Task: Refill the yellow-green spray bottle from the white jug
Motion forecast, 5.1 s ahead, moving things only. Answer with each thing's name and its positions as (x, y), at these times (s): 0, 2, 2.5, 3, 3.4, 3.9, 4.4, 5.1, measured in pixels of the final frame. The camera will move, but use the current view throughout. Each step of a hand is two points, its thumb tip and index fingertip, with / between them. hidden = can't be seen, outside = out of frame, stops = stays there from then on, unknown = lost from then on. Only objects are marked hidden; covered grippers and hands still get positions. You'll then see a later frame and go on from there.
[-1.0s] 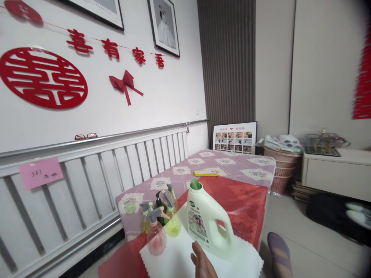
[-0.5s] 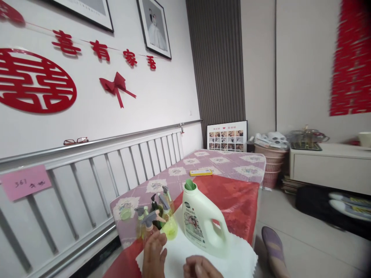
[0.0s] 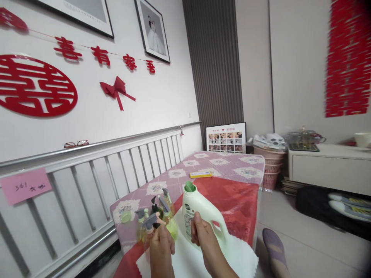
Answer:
yellow-green spray bottle: (172, 229) (170, 230) outside outside outside hidden hidden outside
grey and pale green spray head: (165, 206) (169, 208) (177, 240) (180, 248) (180, 250) (179, 252) (183, 258) (184, 253)
right hand: (194, 210)/(195, 234) (169, 218)/(169, 211) (179, 255)/(174, 244) (183, 265)/(186, 259) (184, 267)/(182, 256) (182, 265)/(182, 255) (180, 265)/(181, 257) (183, 264)/(176, 247)

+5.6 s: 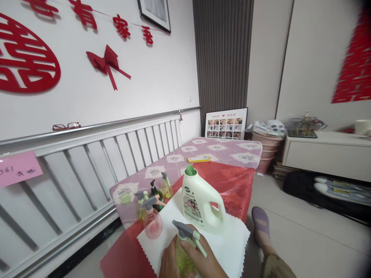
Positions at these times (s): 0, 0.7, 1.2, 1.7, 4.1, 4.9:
yellow-green spray bottle: (184, 259) (185, 259) (186, 254) (171, 244) (173, 238) (180, 228)
grey and pale green spray head: (187, 232) (187, 232) (207, 209) (202, 216) (191, 243) (191, 243)
white detergent jug: (202, 201) (202, 201) (202, 201) (202, 201) (214, 195) (216, 202)
left hand: (184, 268)/(175, 238) (183, 270)/(174, 239) (184, 273)/(174, 239) (170, 251)/(157, 237) (175, 245)/(167, 228) (182, 240)/(171, 221)
right hand: (183, 240)/(182, 229) (182, 243)/(184, 228) (200, 212)/(196, 209) (202, 222)/(203, 221) (219, 184)/(220, 186) (222, 197)/(220, 197)

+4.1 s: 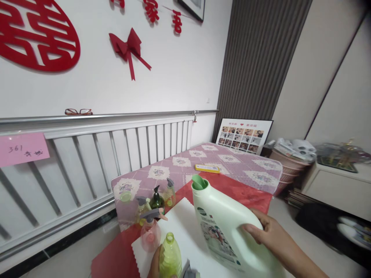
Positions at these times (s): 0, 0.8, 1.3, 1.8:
yellow-green spray bottle: (170, 259) (178, 247) stops
white detergent jug: (231, 232) (232, 244) (230, 245) (229, 247)
left hand: (171, 269)/(165, 243) (179, 262)/(170, 236) (180, 263)/(169, 237) (178, 266)/(170, 237)
right hand: (241, 221)/(239, 221) (245, 241)/(240, 238) unknown

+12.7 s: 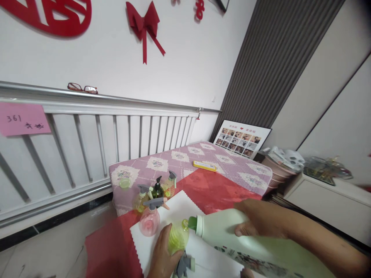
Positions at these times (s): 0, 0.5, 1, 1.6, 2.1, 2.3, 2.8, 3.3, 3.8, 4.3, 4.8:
grey and pale green spray head: (185, 265) (185, 265) (185, 265) (185, 265) (185, 265) (184, 265) (193, 267) (228, 197) (196, 212) (188, 221) (188, 222)
white detergent jug: hidden hidden (243, 238) (202, 205) stops

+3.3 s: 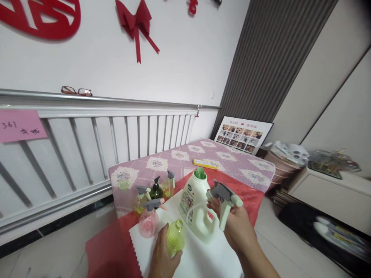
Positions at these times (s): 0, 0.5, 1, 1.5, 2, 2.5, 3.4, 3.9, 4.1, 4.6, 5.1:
grey and pale green spray head: (224, 196) (193, 212) (185, 221) (185, 223) (186, 223) (184, 225) (178, 224) (177, 223) (178, 223) stops
left hand: (174, 252)/(166, 225) (175, 252)/(166, 225) (175, 252)/(166, 225) (174, 252)/(167, 225) (175, 252)/(168, 225) (176, 252)/(168, 226) (169, 246)/(164, 231) (180, 228)/(174, 225) (179, 228)/(173, 222) (175, 234)/(170, 223) (178, 234)/(171, 222)
right hand: (209, 198)/(211, 194) (183, 213)/(184, 205) (176, 224)/(175, 217) (177, 228)/(174, 216) (181, 230)/(174, 221) (181, 232)/(177, 226) (175, 229)/(179, 223) (177, 233)/(180, 224) (180, 235)/(180, 214) (181, 231)/(175, 216) (180, 228)/(175, 221)

